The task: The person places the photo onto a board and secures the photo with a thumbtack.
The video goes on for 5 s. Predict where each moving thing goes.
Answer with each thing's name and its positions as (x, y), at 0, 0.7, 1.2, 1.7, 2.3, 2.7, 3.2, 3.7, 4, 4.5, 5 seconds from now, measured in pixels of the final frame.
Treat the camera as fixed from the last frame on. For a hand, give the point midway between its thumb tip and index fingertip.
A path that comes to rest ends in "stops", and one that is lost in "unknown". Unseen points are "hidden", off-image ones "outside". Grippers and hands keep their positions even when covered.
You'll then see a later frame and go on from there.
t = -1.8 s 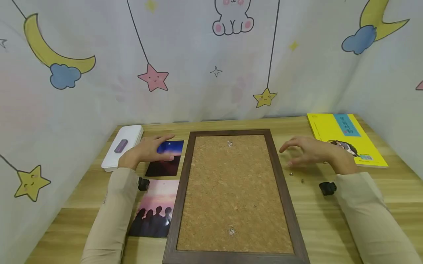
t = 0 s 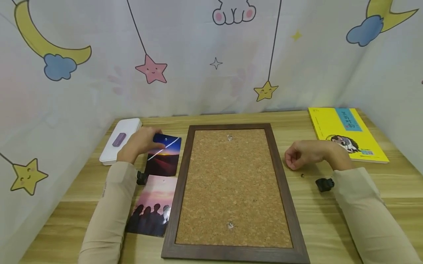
sunset road photo: (163, 155) (164, 151) (164, 143) (169, 140) (175, 135) (181, 134) (194, 133) (209, 137) (217, 138) (224, 141) (227, 143)
metal thumbtack: (290, 169) (291, 161) (291, 149) (284, 143) (279, 135) (266, 126) (263, 116) (254, 118) (252, 118) (245, 119) (237, 113)
left hand: (161, 142) (159, 134) (158, 125) (163, 120) (174, 115) (183, 113) (192, 112) (204, 115) (210, 118) (215, 122) (216, 124)
right hand: (286, 167) (287, 159) (286, 150) (279, 142) (275, 135) (263, 127) (259, 118) (251, 119) (248, 119) (242, 119) (234, 114)

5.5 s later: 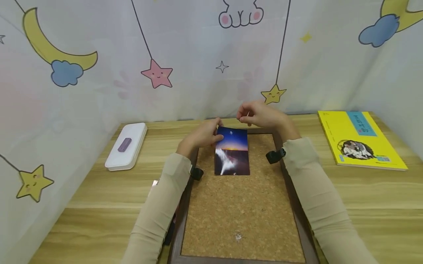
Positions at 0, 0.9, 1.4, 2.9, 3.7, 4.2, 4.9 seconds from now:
metal thumbtack: (239, 120) (231, 130) (230, 137) (231, 140) stops
left hand: (220, 132) (220, 140) stops
right hand: (235, 121) (228, 130) (225, 137) (226, 139) stops

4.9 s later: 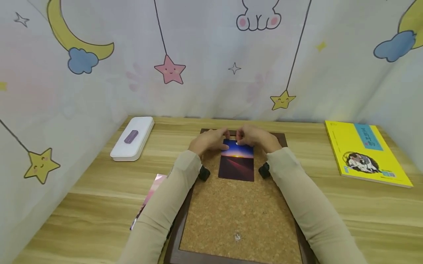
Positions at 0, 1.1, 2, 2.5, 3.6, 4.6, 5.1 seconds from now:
left hand: (225, 142) (221, 148) (218, 157) (215, 166) (187, 173) (165, 180) (163, 181)
right hand: (234, 143) (242, 149) (246, 156) (250, 169) (287, 171) (316, 177) (311, 183)

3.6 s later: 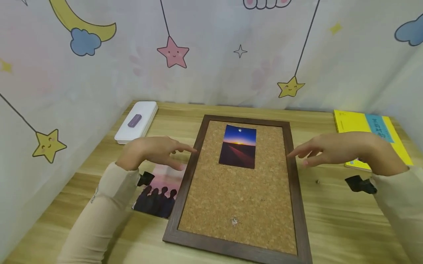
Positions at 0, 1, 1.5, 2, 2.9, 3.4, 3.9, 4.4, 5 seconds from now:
pink photo with silhouettes: (159, 190) (159, 190) (159, 190) (161, 185) (161, 182) (158, 184) (155, 177) (161, 169) (169, 161)
metal thumbtack: (317, 182) (317, 182) (317, 182) (316, 182) (315, 181) (317, 178) (315, 166) (309, 159) (295, 146)
left hand: (187, 160) (166, 166) (165, 167) (164, 167) (163, 167) (159, 161) (156, 151) (159, 141) (170, 134)
right hand: (289, 161) (319, 168) (314, 175) (310, 180) (308, 180) (309, 176) (309, 165) (304, 158) (293, 145)

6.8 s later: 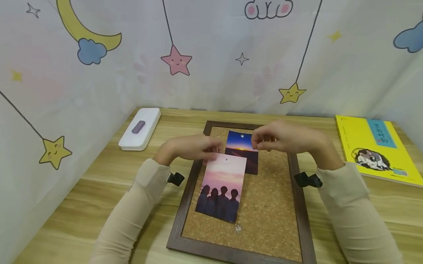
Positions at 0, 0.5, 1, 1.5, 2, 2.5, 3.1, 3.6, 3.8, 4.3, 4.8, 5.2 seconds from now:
pink photo with silhouettes: (222, 187) (224, 191) (228, 197) (229, 199) (231, 203) (232, 206) stops
metal thumbtack: (256, 148) (248, 155) (243, 161) (240, 164) (238, 169) (235, 177) stops
left hand: (214, 156) (219, 160) (221, 165) (224, 168) (223, 173) (219, 178) (219, 179) (219, 178) (216, 176) stops
right hand: (252, 148) (244, 155) (238, 160) (235, 163) (232, 168) (231, 177) (230, 179) (229, 178) (230, 177) stops

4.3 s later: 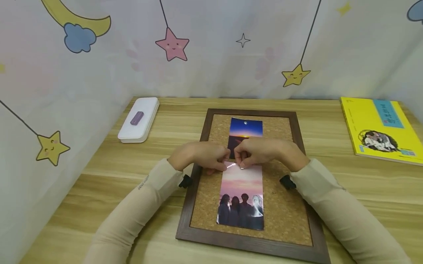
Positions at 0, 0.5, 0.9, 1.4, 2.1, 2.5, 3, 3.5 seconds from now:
left hand: (219, 166) (220, 166) (220, 166) (220, 167) (220, 167) (218, 169) (216, 166) (212, 154)
right hand: (236, 166) (237, 165) (238, 165) (238, 166) (238, 166) (243, 167) (252, 168) (262, 154)

